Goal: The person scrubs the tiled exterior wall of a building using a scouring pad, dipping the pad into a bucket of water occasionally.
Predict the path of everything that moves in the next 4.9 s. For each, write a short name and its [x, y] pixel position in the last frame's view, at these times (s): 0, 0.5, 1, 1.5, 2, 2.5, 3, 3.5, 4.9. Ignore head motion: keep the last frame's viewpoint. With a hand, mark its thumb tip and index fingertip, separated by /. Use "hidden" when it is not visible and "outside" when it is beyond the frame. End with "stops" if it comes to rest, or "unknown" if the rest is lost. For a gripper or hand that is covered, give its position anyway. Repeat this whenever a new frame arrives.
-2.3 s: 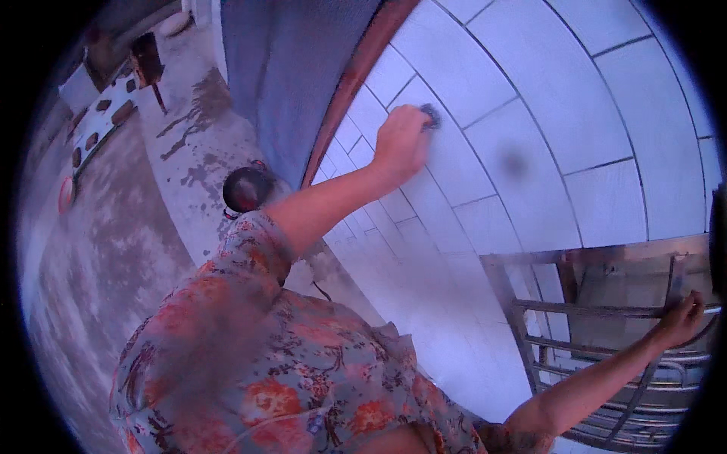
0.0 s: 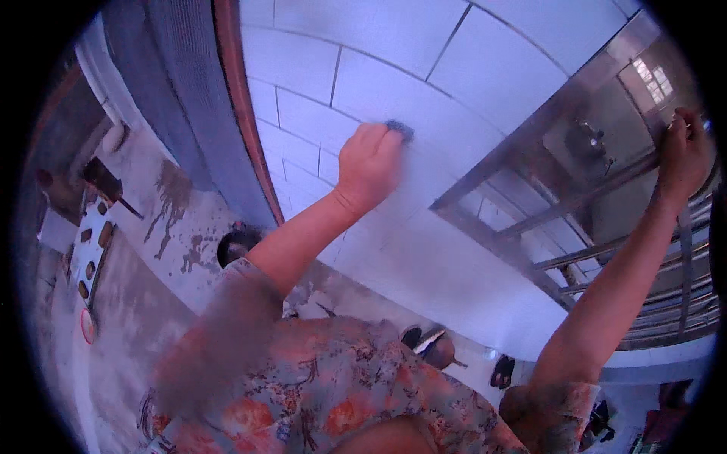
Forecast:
steel wool scouring pad: [396, 133] [370, 157] [356, 130] [436, 15] hidden hidden hidden hidden hidden
left hand: [396, 146]/[401, 139] [362, 150]/[378, 140] [358, 144]/[352, 127] [423, 45]/[443, 30] unknown

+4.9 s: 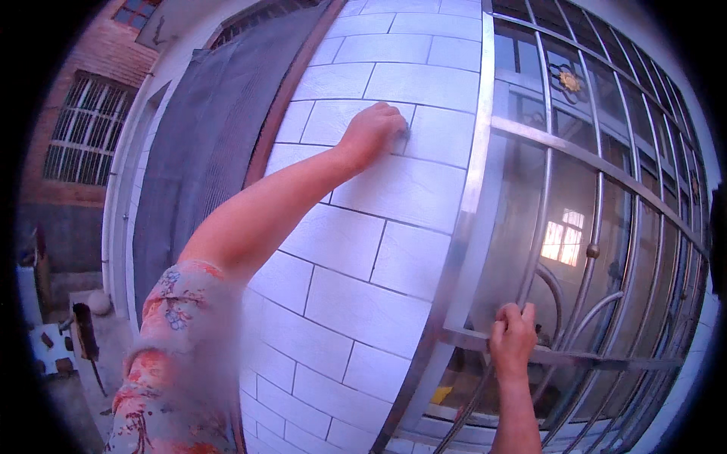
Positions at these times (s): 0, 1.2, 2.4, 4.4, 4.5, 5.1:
steel wool scouring pad: [401, 127] [405, 106] [412, 103] [411, 148] [407, 142] [394, 136]
left hand: [400, 127]/[399, 127] [397, 110]/[398, 110] [405, 107]/[405, 107] [403, 150]/[408, 149] [401, 139]/[403, 137] [388, 136]/[387, 136]

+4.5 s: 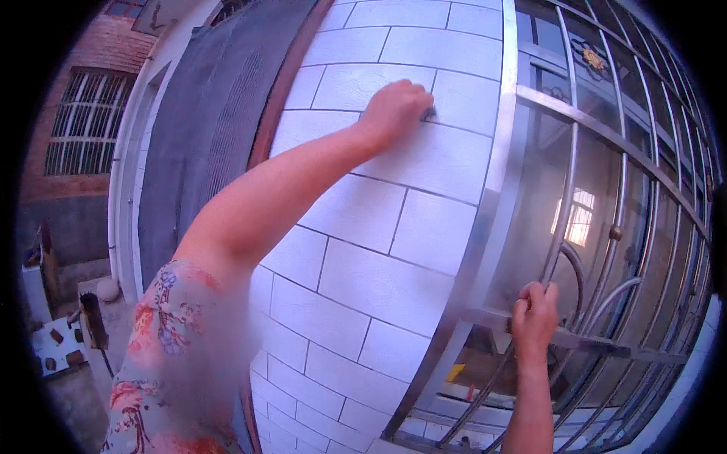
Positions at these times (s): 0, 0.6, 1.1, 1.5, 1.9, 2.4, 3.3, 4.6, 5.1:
steel wool scouring pad: [428, 110] [414, 103] [442, 87] [436, 113] [438, 78] [442, 72] [433, 121] [409, 54] [409, 64]
left hand: [422, 106]/[424, 104] [408, 102]/[407, 103] [431, 87]/[434, 87] [433, 105]/[433, 107] [435, 79]/[434, 79] [437, 75]/[437, 75] [428, 117]/[426, 119] [410, 55]/[410, 57] [412, 63]/[409, 66]

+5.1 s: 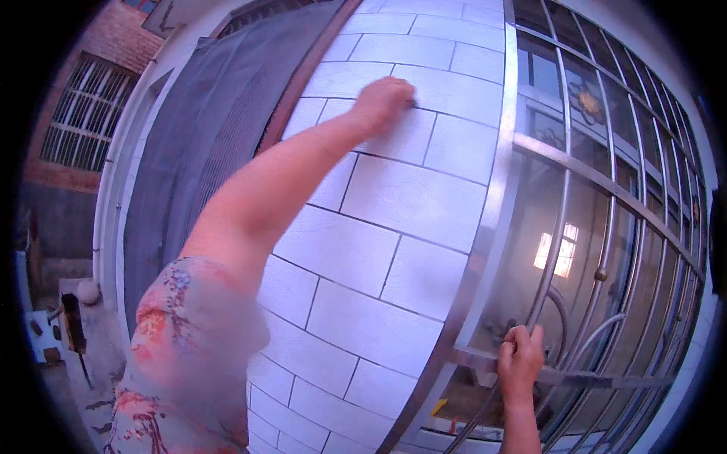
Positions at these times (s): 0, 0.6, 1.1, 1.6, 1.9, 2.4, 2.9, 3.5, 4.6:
steel wool scouring pad: [409, 102] [421, 104] [383, 96] [348, 90] [368, 84] [403, 77] [437, 82] [429, 81] [424, 89]
left hand: [412, 101]/[409, 104] [418, 105]/[416, 106] [468, 121]/[473, 121] [345, 89]/[343, 93] [430, 102]/[430, 102] [400, 79]/[401, 80] [438, 83]/[436, 85] [435, 92]/[424, 83] [428, 99]/[423, 86]

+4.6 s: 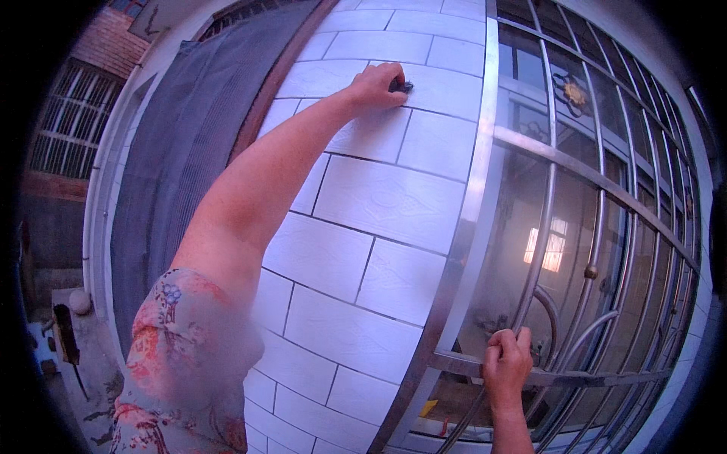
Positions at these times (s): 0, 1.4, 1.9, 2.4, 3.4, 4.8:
steel wool scouring pad: [401, 85] [417, 103] [410, 101] [419, 102] [403, 101] [431, 97]
left hand: [405, 96]/[400, 83] [409, 99]/[404, 101] [402, 95]/[398, 97] [413, 99]/[408, 98] [401, 99]/[398, 100] [424, 91]/[420, 90]

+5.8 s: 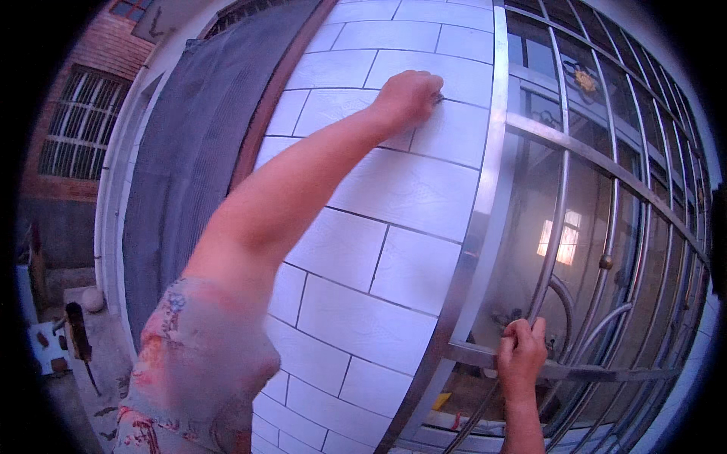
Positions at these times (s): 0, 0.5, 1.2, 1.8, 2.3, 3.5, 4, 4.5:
steel wool scouring pad: [436, 98] [433, 98] [428, 97] [420, 96] [422, 101] hidden hidden hidden
left hand: [430, 95]/[428, 95] [429, 93]/[424, 95] [431, 96]/[423, 95] [423, 95]/[416, 95] [417, 96]/[411, 97] [388, 115]/[409, 96] [409, 88]/[436, 78] [413, 79]/[440, 70]

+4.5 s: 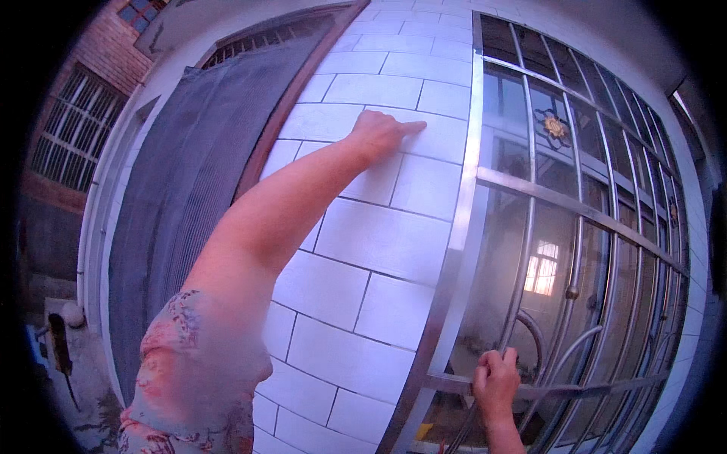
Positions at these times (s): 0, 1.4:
left hand: [395, 134]/[419, 125] [395, 100]/[401, 92]

